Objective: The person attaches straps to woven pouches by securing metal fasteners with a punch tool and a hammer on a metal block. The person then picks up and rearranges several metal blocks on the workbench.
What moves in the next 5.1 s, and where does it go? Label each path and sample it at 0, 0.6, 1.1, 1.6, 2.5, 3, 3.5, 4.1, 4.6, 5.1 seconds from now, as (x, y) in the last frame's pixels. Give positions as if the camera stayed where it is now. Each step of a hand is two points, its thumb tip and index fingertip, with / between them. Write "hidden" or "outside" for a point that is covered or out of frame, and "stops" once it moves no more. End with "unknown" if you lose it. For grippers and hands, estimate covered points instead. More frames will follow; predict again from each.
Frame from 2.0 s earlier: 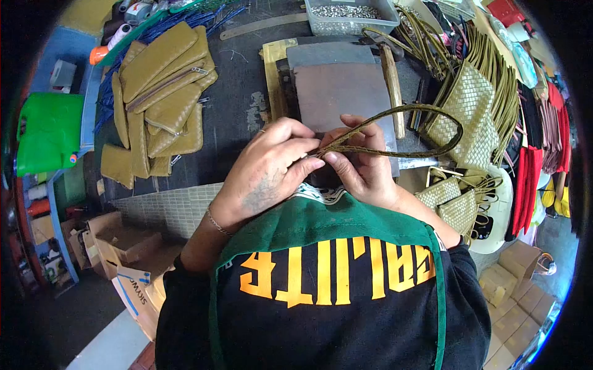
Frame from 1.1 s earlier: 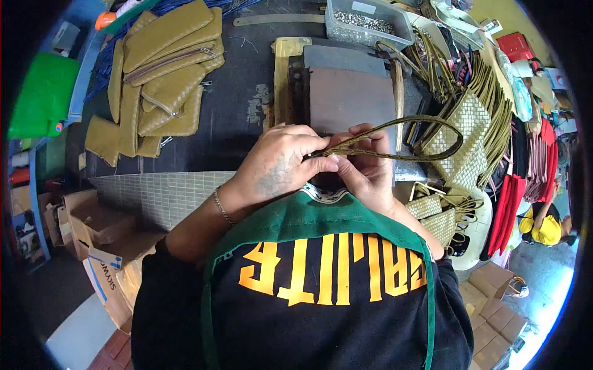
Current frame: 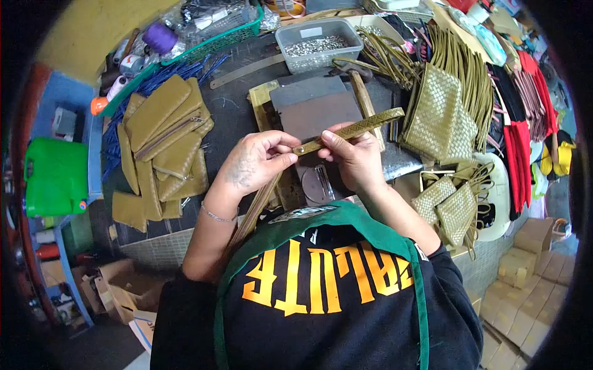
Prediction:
metal punch tool: (395, 113) (395, 113) (395, 113) (395, 113) (395, 113) (395, 113) (395, 113) (395, 113) (372, 125) (325, 151)
left hand: (295, 158)/(299, 149) (297, 157)/(296, 146) (298, 158)/(296, 152) (292, 166)/(289, 163) (298, 163)/(297, 155) stops
right hand: (326, 133)/(325, 132) (322, 138)/(325, 135) (321, 165)/(316, 153) (317, 165)/(308, 156) (321, 153)/(315, 146) (319, 171)/(309, 161) (323, 168)/(311, 159) (406, 113)/(410, 107) (384, 134)/(382, 122) (324, 156)/(316, 132)

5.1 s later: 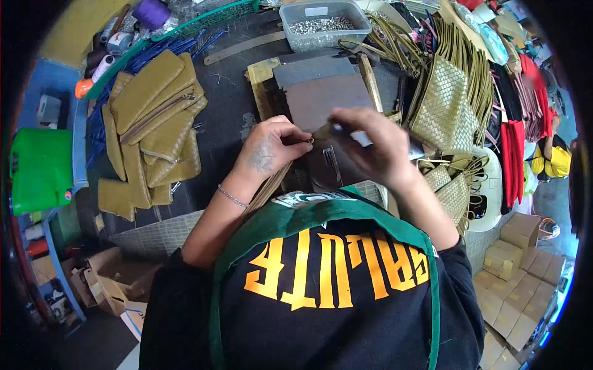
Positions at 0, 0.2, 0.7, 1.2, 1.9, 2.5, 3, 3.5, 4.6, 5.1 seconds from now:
metal punch tool: (345, 135) (320, 134) (312, 136) (311, 145) (310, 136) (313, 136) (315, 135) (313, 140) (266, 105) (279, 113)
hammer with wooden handle: (370, 81) (370, 81) (370, 81) (370, 81) (370, 81) (371, 75) (446, 108) (377, 142) (382, 75) (395, 89)
left hand: (309, 149)/(305, 140) (306, 149)/(305, 138) (303, 152)/(305, 138) (305, 151)/(304, 140) (318, 148)/(312, 138) (316, 147)/(311, 136) (320, 147)/(311, 137) (321, 151)/(311, 141) (274, 119)/(281, 127) (286, 135)/(286, 134)
right hand: (340, 140)/(336, 114) (327, 143)/(318, 121) (328, 144)/(313, 123) (326, 155)/(312, 134) (370, 88)/(387, 80) (359, 93)/(369, 84) (431, 157)/(443, 109) (393, 178)/(392, 131) (385, 94)/(389, 74) (323, 142)/(319, 127)

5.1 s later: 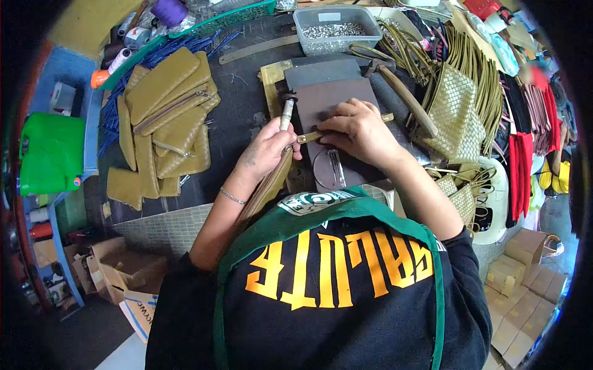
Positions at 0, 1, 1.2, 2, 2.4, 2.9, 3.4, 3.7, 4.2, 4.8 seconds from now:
olive woven pouch with wrist strap: (269, 188) (272, 187) (274, 188) (276, 185) (269, 203) (277, 195) (425, 185) (514, 224) (466, 238) hidden
metal punch tool: (287, 113) (287, 113) (294, 115) (288, 114) (294, 117) (295, 123) (297, 44) (316, 71) (310, 62) (309, 122)
left hand: (293, 135)/(294, 134) (290, 139)/(292, 134) (294, 141)/(299, 136) (294, 137)/(293, 131) (308, 143)/(300, 139) (305, 157)/(290, 148) (285, 53)/(308, 89) (305, 65)/(310, 100) (306, 60)/(314, 84) (316, 129)/(317, 129)
right hand: (329, 143)/(325, 128) (319, 145)/(317, 135) (317, 155)/(310, 141) (343, 134)/(349, 124) (321, 140)/(316, 144) (322, 145)/(313, 144) (483, 142)/(462, 124) (550, 231)/(546, 225) (497, 229)/(495, 230) (486, 107)/(494, 104)

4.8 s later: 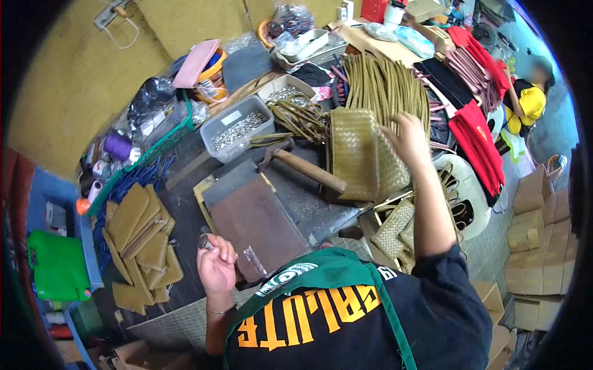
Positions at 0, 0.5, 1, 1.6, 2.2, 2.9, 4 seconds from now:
metal punch tool: (207, 243) (185, 274) (260, 122) (160, 212) (176, 218) hidden (215, 240)
olive woven pouch with wrist strap: (354, 154) (363, 148) (279, 58) (141, 216) (157, 234) (204, 304) (219, 295)
left hand: (213, 246)/(215, 245) (197, 271)/(195, 272) (269, 128)/(238, 114) (147, 219)/(146, 213) (164, 226)/(162, 224) (211, 281)/(208, 280) (224, 251)/(217, 247)
right hand: (384, 129)/(394, 117) (351, 95)/(359, 97) (351, 6)/(341, 9) (182, 139)/(183, 142) (190, 188)/(196, 168) (274, 205)/(268, 194) (242, 243)/(237, 238)

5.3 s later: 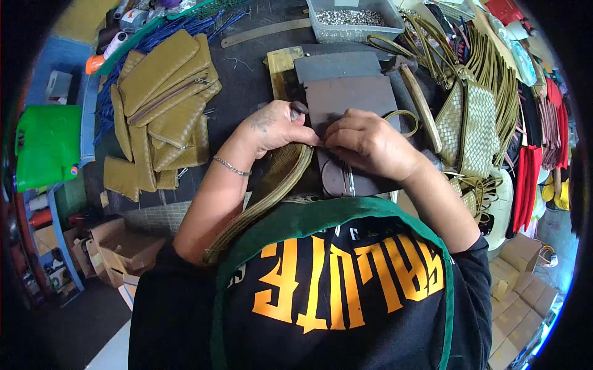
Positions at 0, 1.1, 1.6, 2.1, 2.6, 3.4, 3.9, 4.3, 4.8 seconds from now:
metal punch tool: (297, 110) (293, 124) (295, 125) (299, 119) (321, 134) (336, 142) (332, 136) (333, 137) (325, 144)
hammer with wooden handle: (418, 100) (418, 100) (418, 100) (418, 100) (418, 100) (418, 100) (418, 100) (418, 100) (443, 91)
olive woven pouch with wrist strap: (271, 190) (274, 195) (275, 194) (273, 193) (275, 197) (273, 205) (273, 204) (274, 203) (270, 206)
left hand: (316, 143)/(294, 127) (313, 150)/(291, 148) (311, 153)/(291, 148) (314, 147)/(301, 142) (328, 150)/(332, 139) (335, 152)/(339, 144) (316, 152)/(330, 136) (323, 155)/(332, 142) (332, 158)/(334, 147)
right hand: (338, 155)/(334, 146) (344, 154)/(336, 144) (341, 155)/(335, 147) (342, 156)/(338, 149) (344, 155)/(339, 144) (357, 150)/(348, 130) (345, 163)/(334, 150) (346, 162)/(337, 151) (402, 109)/(406, 64)

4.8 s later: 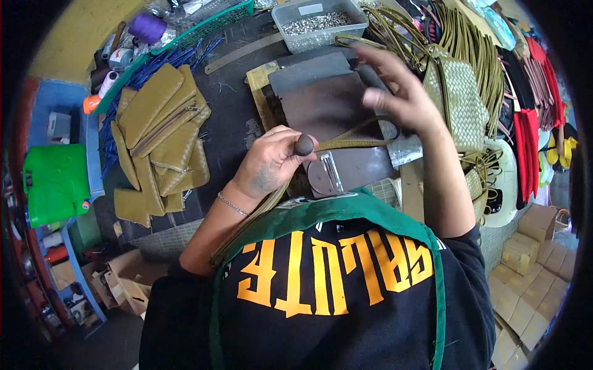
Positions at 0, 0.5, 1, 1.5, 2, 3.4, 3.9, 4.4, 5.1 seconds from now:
metal punch tool: (303, 146) (309, 142) (311, 142) (309, 145) (286, 133) (260, 130) (255, 127) (264, 124) (268, 119)
hammer with wooden handle: (409, 73) (436, 45) (494, 96) (366, 125) (393, 57) (404, 95) stops
left hand: (312, 158)/(311, 147) (314, 157)/(310, 148) (311, 157)/(314, 143) (317, 158)/(315, 146) (303, 146)/(305, 139) (275, 157)/(266, 146) (276, 153)/(264, 140) (279, 151)/(269, 141) (286, 144)/(274, 137)
right hand: (363, 98)/(359, 55) (425, 70)/(426, 48) (455, 147)/(464, 79) (383, 156)/(385, 112) (397, 77)/(404, 50) (304, 153)/(302, 146) (302, 145)/(300, 155) (301, 148)/(300, 149) (306, 142)/(303, 149)

